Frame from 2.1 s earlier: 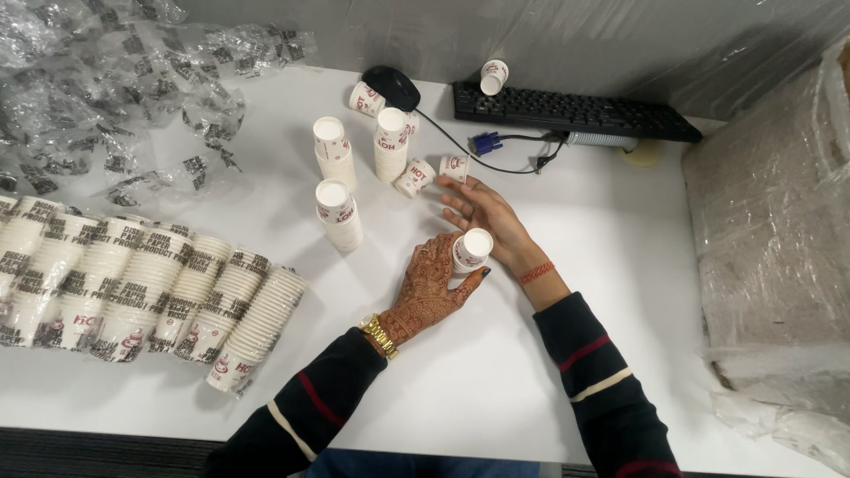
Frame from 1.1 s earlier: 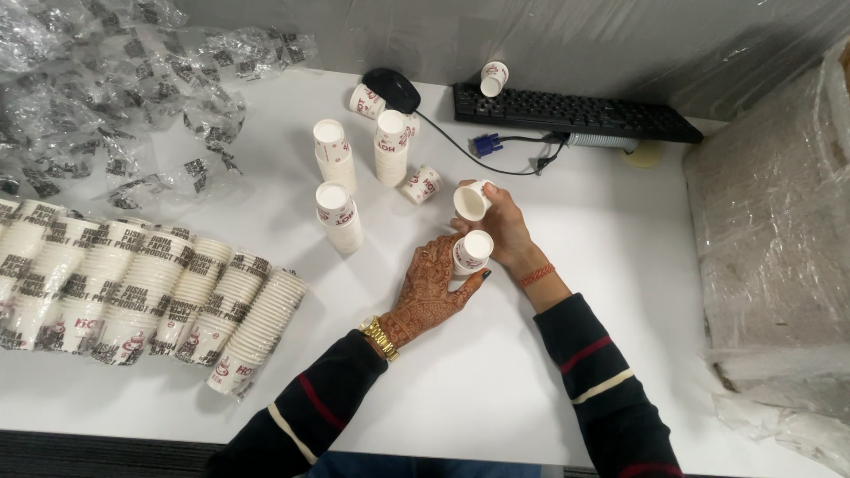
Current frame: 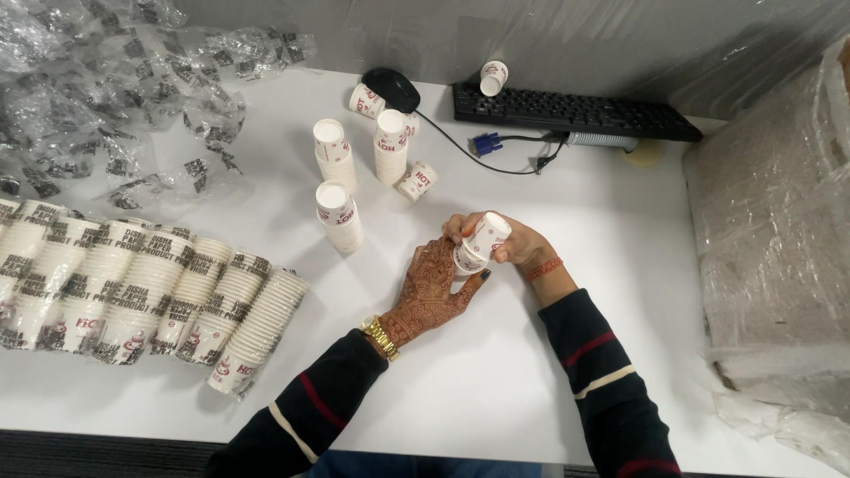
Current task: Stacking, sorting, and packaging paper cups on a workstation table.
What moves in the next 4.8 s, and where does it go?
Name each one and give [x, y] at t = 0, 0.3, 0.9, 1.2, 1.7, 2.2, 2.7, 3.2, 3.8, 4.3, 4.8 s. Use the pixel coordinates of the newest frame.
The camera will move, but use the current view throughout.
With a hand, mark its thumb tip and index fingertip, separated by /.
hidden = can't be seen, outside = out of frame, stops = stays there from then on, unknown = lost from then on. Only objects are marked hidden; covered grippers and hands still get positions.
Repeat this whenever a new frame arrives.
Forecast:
white paper cup with red print: [486, 235] [486, 235] [475, 249] hidden hidden hidden hidden hidden hidden hidden hidden
white paper cup with red print: [418, 181] [418, 181] [418, 181] [418, 181] [418, 181] [413, 187] [420, 191] [429, 212] [434, 222] [463, 271] [467, 264]
left hand: [482, 281]/[462, 247] [483, 280]/[463, 246] [481, 283]/[465, 237] [487, 279]/[459, 232] [430, 227]/[413, 200] [432, 228]/[412, 201] [434, 231]/[415, 205] [435, 235]/[418, 197] [440, 232]/[422, 215] [474, 286]/[447, 250] [480, 287]/[454, 236]
right hand: [500, 262]/[467, 238] [499, 262]/[467, 244] [481, 287]/[446, 258] [506, 194]/[439, 210] [461, 186]/[437, 180] [445, 201]/[428, 193] [446, 201]/[432, 192] [448, 210]/[449, 202] [462, 187]/[454, 193] [461, 186]/[450, 189] [448, 195]/[438, 199]

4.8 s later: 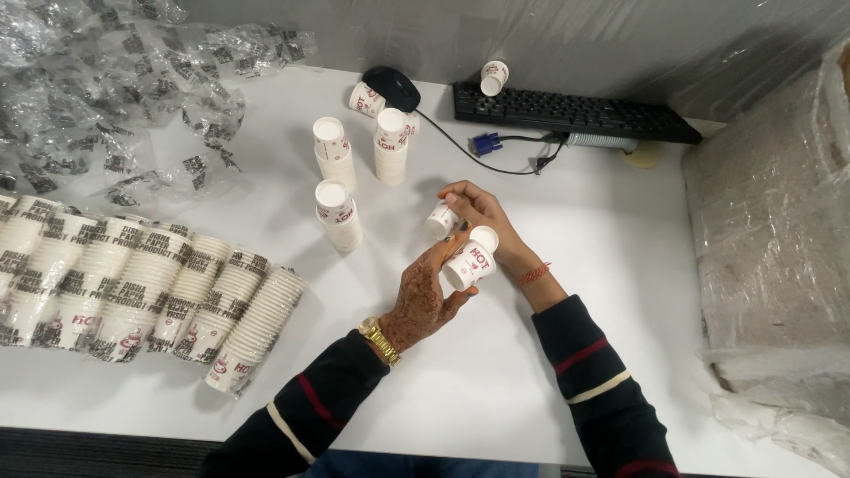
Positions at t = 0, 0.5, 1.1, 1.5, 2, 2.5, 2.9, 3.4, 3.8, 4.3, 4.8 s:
stack of paper cups: [479, 244] [479, 244] [479, 244] [479, 244] [463, 278] [464, 279] [465, 278] [465, 277] [466, 276] [465, 279] [464, 266]
white paper cup with red print: [444, 218] [436, 228] [430, 230] [429, 231] [427, 235] [428, 235] [429, 238] [431, 237] [429, 238] [434, 231] [455, 211]
left hand: [480, 289]/[455, 237] [479, 283]/[475, 257] [475, 272]/[468, 244] [474, 276]/[466, 238] [485, 287]/[466, 248] [481, 290]/[472, 258] [487, 291]/[474, 257] [487, 291]/[474, 257] [487, 291]/[471, 254] [488, 295]/[471, 256] [489, 287]/[469, 246]
right hand: [449, 196]/[438, 200] [437, 205]/[429, 209] [433, 213]/[426, 214] [432, 213]/[426, 216] [427, 217]/[422, 220] [419, 231]/[420, 224] [421, 226]/[412, 228] [407, 253]/[418, 233] [405, 263]/[411, 231] [408, 250]/[420, 218] [465, 188]/[446, 194]

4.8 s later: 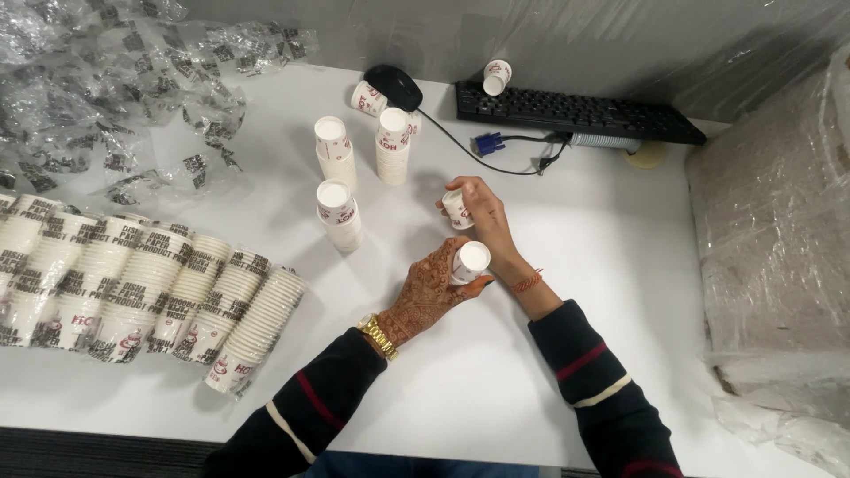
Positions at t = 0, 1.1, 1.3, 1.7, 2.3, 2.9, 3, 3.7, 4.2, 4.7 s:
white paper cup with red print: [457, 208] [471, 251] [472, 251] hidden hidden hidden hidden hidden hidden hidden
white paper cup with red print: [497, 77] [497, 77] [497, 77] [497, 77] [497, 77] [510, 92] [505, 119] [477, 249] hidden hidden
right hand: [468, 186]/[448, 192] [484, 284]/[452, 252] [466, 279]/[432, 247] [473, 163]/[471, 163] [449, 118]/[472, 77] [503, 97]/[518, 86] [519, 109]/[520, 111] [480, 266]/[464, 246] [455, 131]/[459, 112] [351, 117]/[340, 76]

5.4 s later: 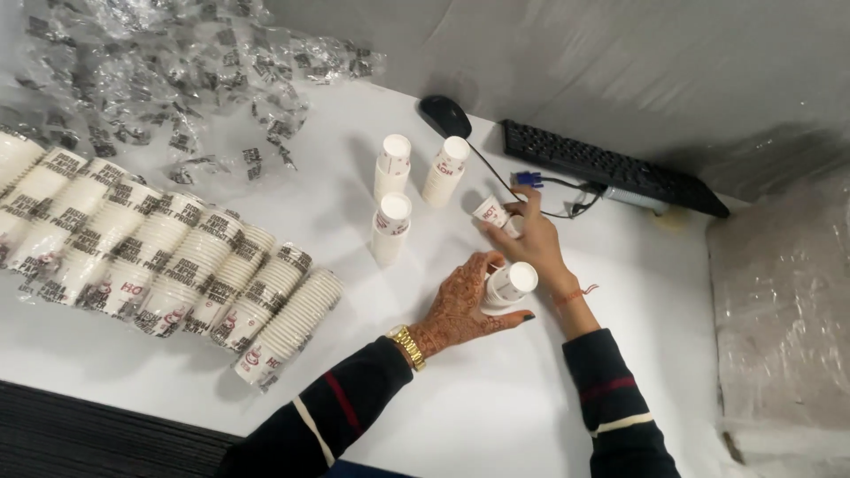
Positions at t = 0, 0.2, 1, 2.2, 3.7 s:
white paper cup with red print: [491, 214] [530, 209] [482, 239] [478, 242] hidden
white paper cup with red print: [513, 227] [548, 242] [571, 234] [538, 226] [532, 279]
left hand: [525, 320]/[503, 261] [522, 308]/[499, 252] [475, 265]/[486, 244] [482, 265]/[473, 247] [530, 326]/[517, 275]
right hand: [486, 221]/[509, 189] [542, 218]/[537, 206] [536, 233]/[548, 212] [539, 231]/[541, 215] [534, 297]/[531, 263]

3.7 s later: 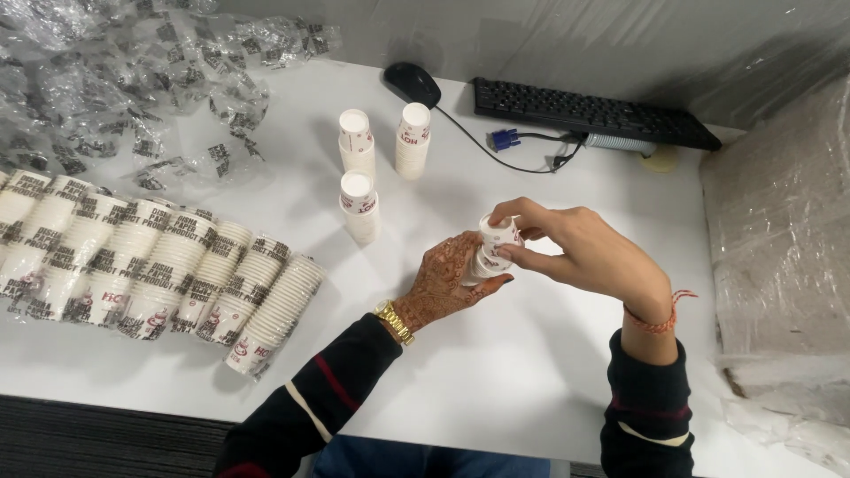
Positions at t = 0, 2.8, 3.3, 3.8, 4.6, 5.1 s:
stack of paper cups: [487, 262] [400, 197] stops
clear printed plastic sleeve: hidden hidden hidden hidden [179, 55] [385, 92]
right hand: [500, 255]/[496, 221] [424, 235]/[426, 204] [407, 236]/[413, 204] [400, 238]/[407, 206] [410, 230]/[416, 198] [423, 191]/[468, 133]

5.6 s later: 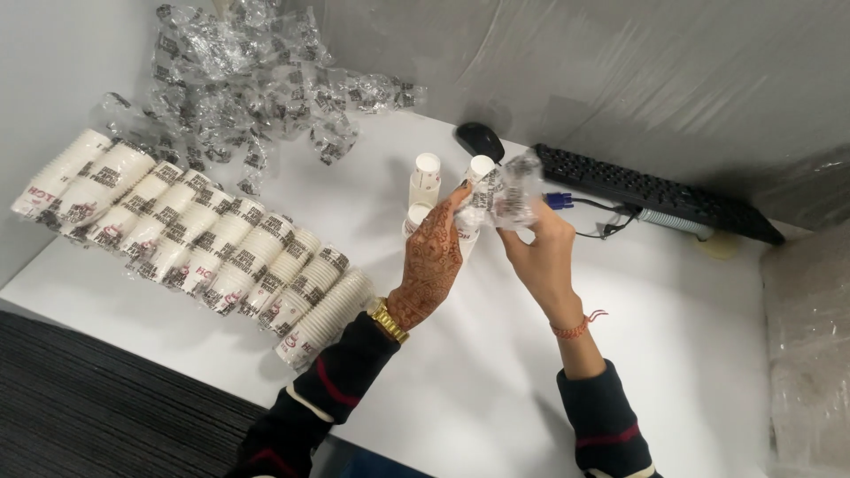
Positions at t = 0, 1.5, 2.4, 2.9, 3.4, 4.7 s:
stack of paper cups: [467, 236] [478, 236] [516, 267] [510, 269] [528, 265] [521, 260]
clear printed plastic sleeve: [503, 193] [484, 201] [534, 251] [517, 259] [534, 259] [525, 254]
left hand: [463, 223]/[463, 189] [459, 258]/[458, 212] [471, 291]/[488, 256] [507, 288]/[494, 238] [504, 288]/[500, 248] [521, 284]/[503, 244]
right hand: [499, 220]/[502, 207] [494, 241]/[498, 233] [495, 277]/[519, 245] [489, 294]/[499, 274] [503, 296]/[507, 267] [512, 295]/[529, 243]

